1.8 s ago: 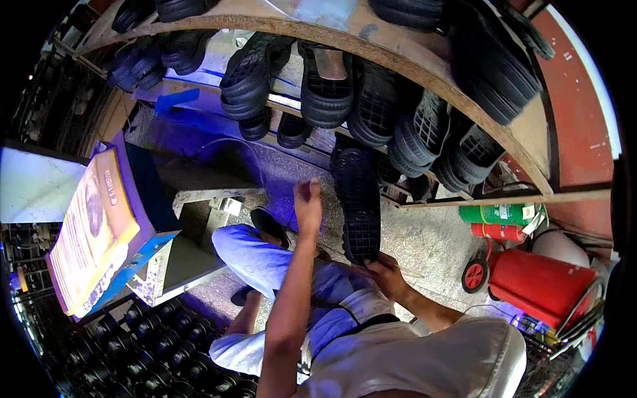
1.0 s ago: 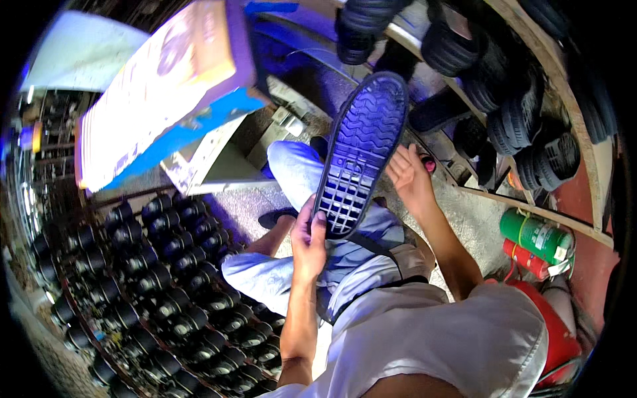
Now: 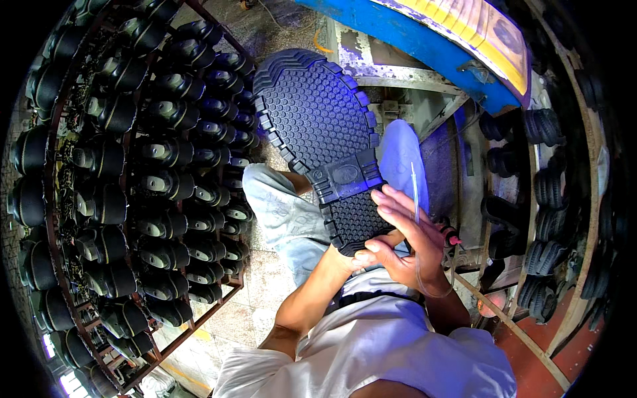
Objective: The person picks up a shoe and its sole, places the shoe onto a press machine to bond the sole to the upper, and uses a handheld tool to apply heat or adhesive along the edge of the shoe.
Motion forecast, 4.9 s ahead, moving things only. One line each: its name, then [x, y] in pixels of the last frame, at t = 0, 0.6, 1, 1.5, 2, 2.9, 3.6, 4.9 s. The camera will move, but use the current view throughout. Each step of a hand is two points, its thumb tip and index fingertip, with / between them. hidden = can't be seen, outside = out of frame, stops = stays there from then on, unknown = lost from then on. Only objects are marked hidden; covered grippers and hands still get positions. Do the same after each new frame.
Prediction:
black rubber sole: [323, 149] outside outside hidden hidden outside outside [408, 6]
black laced shoe upper on a last: hidden hidden hidden hidden [251, 281] [386, 124] outside outside
left hand: [355, 210]/[380, 205] [450, 20]/[446, 15] [299, 107]/[297, 96] [245, 259]/[241, 270] [246, 284]/[254, 287] [327, 235]/[296, 144] [321, 7]/outside outside
right hand: [368, 244]/[380, 206] [510, 4]/outside [496, 13]/outside unknown

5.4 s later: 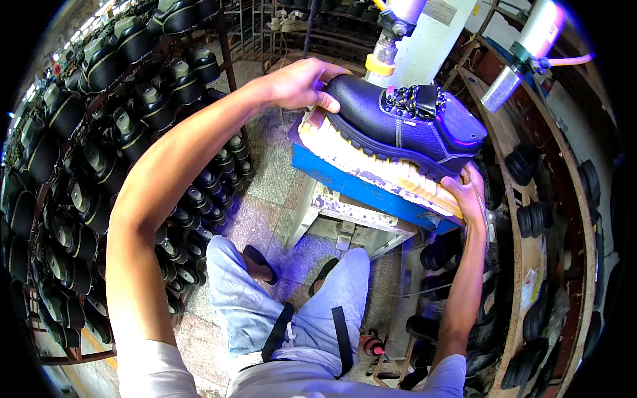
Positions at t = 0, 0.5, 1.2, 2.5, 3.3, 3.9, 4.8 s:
black rubber sole: [390, 154] [394, 156] [393, 162] [401, 157] [411, 160] [413, 166] [341, 286]
black laced shoe upper on a last: [403, 121] [409, 123] [411, 131] [412, 124] [417, 124] [420, 127] [330, 316]
left hand: [335, 110]/[353, 81] [344, 135]/[349, 84] [371, 148]/[368, 94] [344, 108]/[356, 80] [358, 138]/[352, 95] [367, 147]/[365, 97] [280, 250]/[309, 259]
right hand: [439, 180]/[447, 155] [438, 178]/[444, 153] [435, 180]/[444, 150] [457, 170]/[461, 148] [452, 168]/[454, 147] [444, 173]/[451, 153] [379, 351]/[387, 338]

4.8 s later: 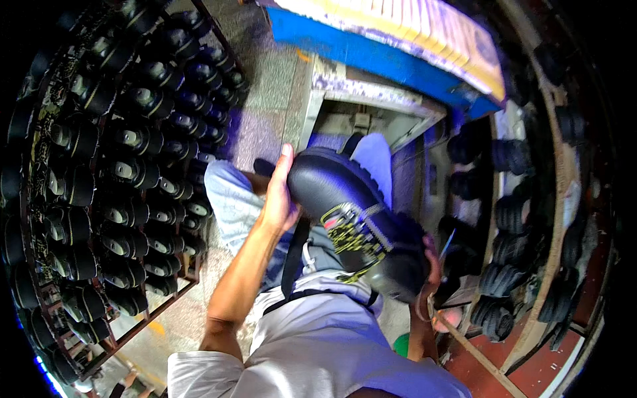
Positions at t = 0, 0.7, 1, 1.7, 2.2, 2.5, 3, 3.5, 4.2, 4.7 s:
black rubber sole: [366, 184] [346, 221] [367, 204] [401, 113] [395, 102] [398, 102] [459, 22] [436, 4] stops
black laced shoe upper on a last: [356, 224] [338, 252] [360, 228] [399, 183] [400, 178] [403, 181] outside outside stops
blue-tipped pen tool with clear tube: [447, 245] [415, 278] [441, 259] [478, 227] [478, 222] hidden hidden hidden hidden hidden
left hand: [283, 149]/[321, 155] [300, 178]/[312, 191] [304, 164]/[319, 168] [353, 152]/[356, 86] [373, 144]/[362, 57] [383, 145]/[367, 54] outside outside outside outside
right hand: [415, 263]/[423, 247] [387, 295]/[392, 277] [420, 262]/[416, 239] [427, 234]/[443, 222] [424, 234]/[440, 220] [424, 233]/[439, 217] [482, 73]/[495, 45] [474, 38]/[478, 14] [481, 35]/[476, 18] [482, 34]/[477, 18]

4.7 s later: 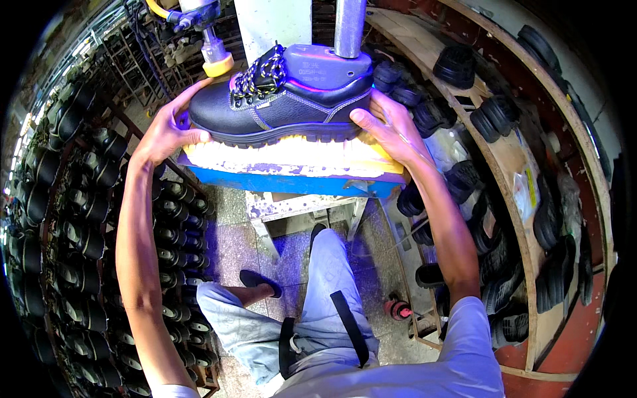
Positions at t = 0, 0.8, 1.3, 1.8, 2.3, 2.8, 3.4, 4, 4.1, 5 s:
black rubber sole: [279, 135] [290, 212] [290, 212] [290, 212] [244, 210] [259, 162] [275, 184] [233, 239] [252, 239] [315, 158]
black laced shoe upper on a last: [281, 99] [292, 165] [292, 165] [292, 165] [241, 179] [258, 138] [275, 155] [255, 220] [267, 232] [326, 127]
blue-tipped pen tool with clear tube: hidden hidden [349, 232] [314, 230] [253, 197] [316, 131] [317, 169] [309, 130] [331, 127] [407, 187]
blue swivel platform with yellow pad: [292, 167] [304, 176] [300, 195] [295, 195] [274, 189] [277, 161] [296, 194] [302, 154] [305, 154] [307, 172]
left hand: [210, 139]/[209, 81] [244, 193]/[209, 157] [357, 257]/[364, 240] [346, 263]/[349, 248] [258, 243]/[241, 229] [225, 173]/[191, 166] [281, 235]/[273, 230] [192, 163]/[199, 146] [192, 163]/[199, 146] [213, 100]/[222, 97]
right hand: [351, 112]/[350, 89] [380, 206]/[372, 202] [393, 263]/[368, 230] [336, 264]/[328, 240] [285, 221]/[268, 203] [338, 147]/[326, 138] [343, 198]/[325, 182] [325, 153]/[314, 139] [345, 154]/[335, 139] [425, 218]/[421, 202]

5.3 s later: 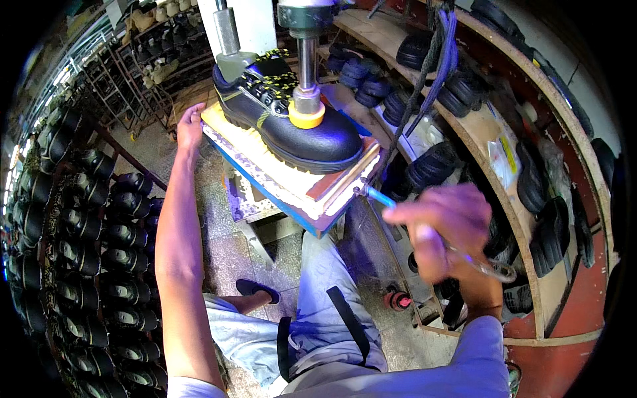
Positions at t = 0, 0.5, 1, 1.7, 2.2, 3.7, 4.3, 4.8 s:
black rubber sole: [271, 151] [282, 135] [263, 129] [244, 117] [241, 122] [240, 114] stops
black laced shoe upper on a last: [282, 114] [264, 93] [267, 94] [210, 231] [252, 264] [203, 283] outside hidden
blue-tipped pen tool with clear tube: [382, 199] [350, 123] [330, 84] hidden hidden hidden hidden hidden
blue swivel platform with yellow pad: [284, 177] [257, 171] [265, 157] stops
left hand: [194, 110]/[201, 105] [223, 224]/[217, 216] [259, 103]/[243, 68] [192, 258]/[186, 223] [247, 283]/[210, 259] [234, 349]/[195, 330] outside [221, 381]/[219, 391]
right hand: [414, 224]/[396, 208] [293, 173]/[299, 145] [295, 135]/[305, 96] [303, 130]/[313, 95] [295, 133]/[310, 95] [276, 310]/[257, 263] [236, 327]/[232, 313] [232, 297]/[239, 290]

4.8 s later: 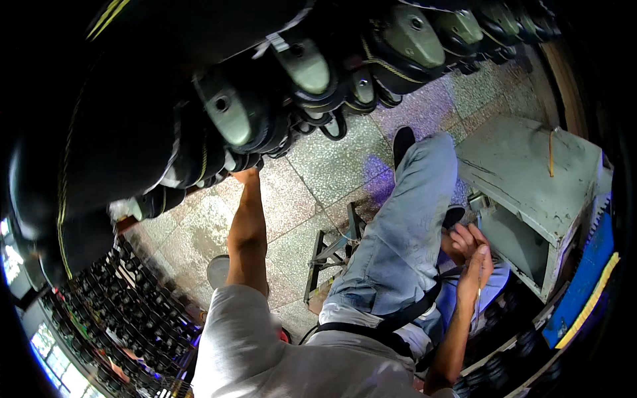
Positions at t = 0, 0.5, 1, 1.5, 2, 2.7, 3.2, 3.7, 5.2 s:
black rubber sole: hidden hidden hidden hidden hidden [596, 303] [595, 299] [595, 275] [596, 300]
black laced shoe upper on a last: hidden hidden [309, 200] [523, 358] hidden hidden hidden hidden hidden
left hand: [249, 151]/[231, 153] [290, 105]/[274, 106] [296, 222]/[293, 210] [524, 340]/[568, 343] unknown
right hand: [486, 243]/[474, 221] [497, 253]/[484, 231] [447, 273]/[444, 240] [508, 388]/[515, 335] unknown

